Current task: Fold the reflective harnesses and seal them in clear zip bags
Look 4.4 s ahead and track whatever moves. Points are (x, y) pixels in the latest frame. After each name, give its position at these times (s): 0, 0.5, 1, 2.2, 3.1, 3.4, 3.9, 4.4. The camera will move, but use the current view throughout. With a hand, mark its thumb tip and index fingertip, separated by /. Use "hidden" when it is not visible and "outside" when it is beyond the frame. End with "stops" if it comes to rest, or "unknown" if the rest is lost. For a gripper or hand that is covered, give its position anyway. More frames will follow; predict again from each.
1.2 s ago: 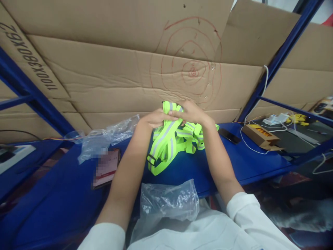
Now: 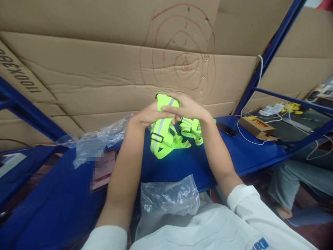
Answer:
neon yellow reflective harness with black buckle: (165, 126) (175, 116) (161, 127) (179, 109) (170, 113) (171, 110) (174, 110) (177, 105)
left hand: (179, 116)/(179, 117) (185, 119)/(189, 120) (175, 119)/(176, 120) (183, 121)/(186, 115) (179, 111)/(179, 105) (180, 113)/(180, 103) (181, 119)/(184, 115) (184, 124)/(185, 114)
right hand: (160, 108)/(160, 102) (175, 88)/(174, 92) (159, 107)/(165, 111) (180, 76)/(182, 89) (176, 85)/(174, 100) (164, 100)/(167, 76) (168, 93)/(172, 69) (176, 82)/(180, 77)

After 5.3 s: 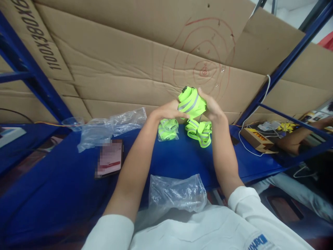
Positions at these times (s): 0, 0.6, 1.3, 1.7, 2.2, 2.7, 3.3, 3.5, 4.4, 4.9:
neon yellow reflective harness with black buckle: (191, 103) (183, 100) (191, 93) (192, 96) (187, 103) (179, 111) (184, 108) (185, 109) (186, 131) (184, 130)
left hand: (192, 121)/(194, 109) (187, 116)/(187, 105) (187, 112)/(186, 103) (191, 110)/(190, 106) (179, 89)/(181, 101) (184, 91)/(185, 91) (187, 96)/(182, 71) (186, 87)/(181, 69) (190, 107)/(193, 96) (184, 107)/(186, 94)
right hand: (198, 85)/(187, 96) (181, 98)/(183, 88) (194, 95)/(189, 84) (201, 98)/(190, 91) (186, 104)/(193, 75) (192, 103)/(186, 88) (202, 92)/(194, 79) (198, 88)/(196, 76) (204, 84)/(194, 84) (196, 96)/(199, 94)

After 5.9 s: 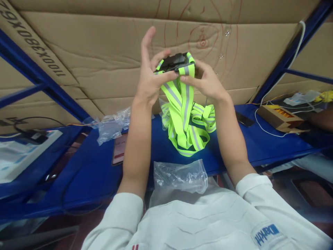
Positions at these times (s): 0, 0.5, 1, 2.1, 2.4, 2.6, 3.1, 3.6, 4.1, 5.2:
neon yellow reflective harness with black buckle: (183, 106) (191, 105) (184, 112) (182, 87) (179, 95) (182, 91) (188, 91) (199, 100) (189, 109) (182, 113)
left hand: (182, 76)/(162, 28) (189, 80)/(185, 79) (163, 92)/(167, 77) unknown
right hand: (178, 78)/(177, 66) (184, 64)/(189, 69) unknown

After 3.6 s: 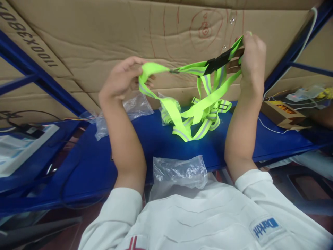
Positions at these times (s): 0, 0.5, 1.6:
neon yellow reflective harness with black buckle: (200, 94) (189, 103) (182, 108)
left hand: (148, 73)/(148, 70) (189, 66)/(186, 81) (185, 87)/(184, 79)
right hand: (245, 34)/(238, 42) (208, 35)/(207, 46) (189, 87)/(185, 70)

